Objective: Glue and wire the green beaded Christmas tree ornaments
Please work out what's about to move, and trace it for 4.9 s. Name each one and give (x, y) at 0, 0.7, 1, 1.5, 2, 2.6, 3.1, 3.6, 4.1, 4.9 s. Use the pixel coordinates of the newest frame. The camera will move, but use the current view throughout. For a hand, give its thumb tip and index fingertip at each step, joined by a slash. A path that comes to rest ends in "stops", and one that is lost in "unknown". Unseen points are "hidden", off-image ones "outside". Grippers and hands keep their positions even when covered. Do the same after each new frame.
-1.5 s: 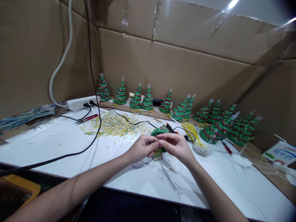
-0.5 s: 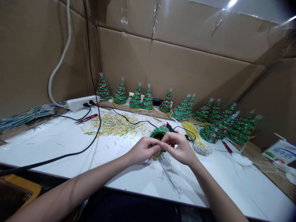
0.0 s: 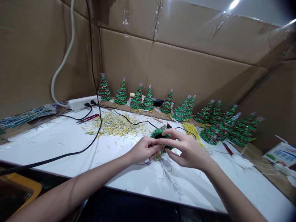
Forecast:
left hand: (165, 147)/(162, 154) (164, 148)/(158, 155) (165, 146)/(161, 152) (162, 140)/(159, 147) (161, 140)/(158, 148) (161, 141)/(159, 147) (163, 141)/(158, 149) stops
right hand: (168, 150)/(159, 142) (169, 144)/(156, 144) (168, 143)/(167, 135) (163, 154)/(161, 141) (163, 154)/(161, 140) (162, 153)/(160, 140) (168, 147)/(157, 138) (167, 141)/(167, 142) (164, 141)/(163, 141) (165, 142)/(163, 143)

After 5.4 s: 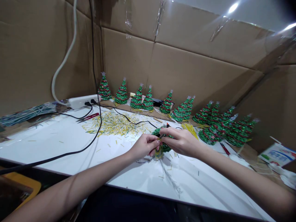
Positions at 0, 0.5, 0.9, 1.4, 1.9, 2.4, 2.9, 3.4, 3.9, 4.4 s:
left hand: (165, 141)/(158, 150) (165, 141)/(158, 150) (165, 143)/(163, 150) (161, 149)/(162, 151) (161, 151)/(161, 153) (161, 155)/(163, 155) (163, 150)/(160, 157) (163, 150)/(162, 155) (162, 149)/(159, 155) (160, 147)/(158, 154)
right hand: (165, 141)/(163, 141) (165, 140)/(166, 141) (168, 142)/(169, 145) (167, 148)/(167, 151) (169, 153)/(168, 156) (168, 158)/(168, 162) (171, 152)/(168, 152) (169, 152)/(169, 154) (162, 155)/(166, 148) (168, 148)/(168, 151)

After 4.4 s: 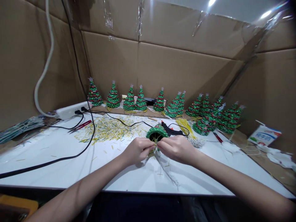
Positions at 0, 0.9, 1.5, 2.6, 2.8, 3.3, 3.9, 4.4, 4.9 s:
right hand: (162, 146)/(163, 149) (162, 147)/(161, 146) (161, 147)/(161, 150) (161, 148)/(159, 141) (165, 146)/(159, 145) (157, 148)/(161, 153) (165, 145)/(160, 145) (158, 147)/(160, 152) (165, 148)/(160, 146)

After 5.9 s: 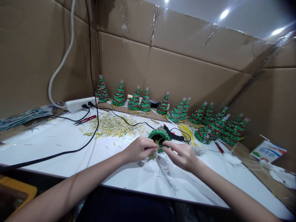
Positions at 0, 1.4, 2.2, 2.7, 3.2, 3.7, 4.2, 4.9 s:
left hand: (158, 149)/(158, 154) (156, 148)/(160, 148) (159, 146)/(157, 147) (158, 148)/(157, 149) (158, 146)/(158, 148) (158, 147)/(158, 149) (158, 144)/(157, 146) (156, 141)/(156, 143)
right hand: (168, 152)/(163, 150) (160, 146)/(161, 152) (164, 141)/(159, 142) (164, 145)/(158, 147) (162, 146)/(159, 140) (160, 146)/(162, 149) (160, 143)/(159, 143) (158, 139)/(155, 140)

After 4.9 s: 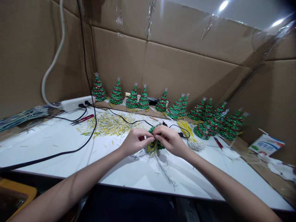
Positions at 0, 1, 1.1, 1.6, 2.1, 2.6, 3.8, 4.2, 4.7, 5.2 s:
left hand: (155, 138)/(154, 140) (147, 128)/(146, 130) (145, 127)/(144, 129) (142, 126)/(144, 117) (157, 134)/(158, 133) (155, 132)/(154, 134) (153, 135)/(152, 130) (152, 134)/(150, 136) (134, 112)/(132, 110) (146, 123)/(144, 127)
right hand: (157, 137)/(153, 138) (157, 153)/(155, 154) (158, 150)/(154, 149) (155, 134)/(154, 138) (154, 134)/(156, 138) (153, 136)/(151, 138) (151, 138)/(152, 144) (151, 138)/(152, 145) (151, 138)/(152, 144) (149, 141)/(150, 147)

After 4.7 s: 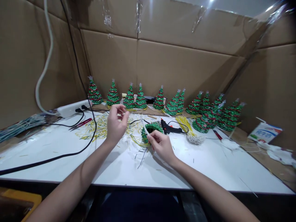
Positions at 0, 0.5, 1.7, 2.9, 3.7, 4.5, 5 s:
left hand: (128, 112)/(126, 110) (141, 122)/(141, 126) (137, 129)/(141, 129) (139, 128)/(139, 130) (131, 120)/(133, 121) (136, 121)/(134, 125) (131, 116)/(130, 118)
right hand: (148, 136)/(150, 142) (146, 139)/(148, 145) (145, 141)/(147, 146) (144, 134)/(142, 139) (146, 131)/(147, 139) stops

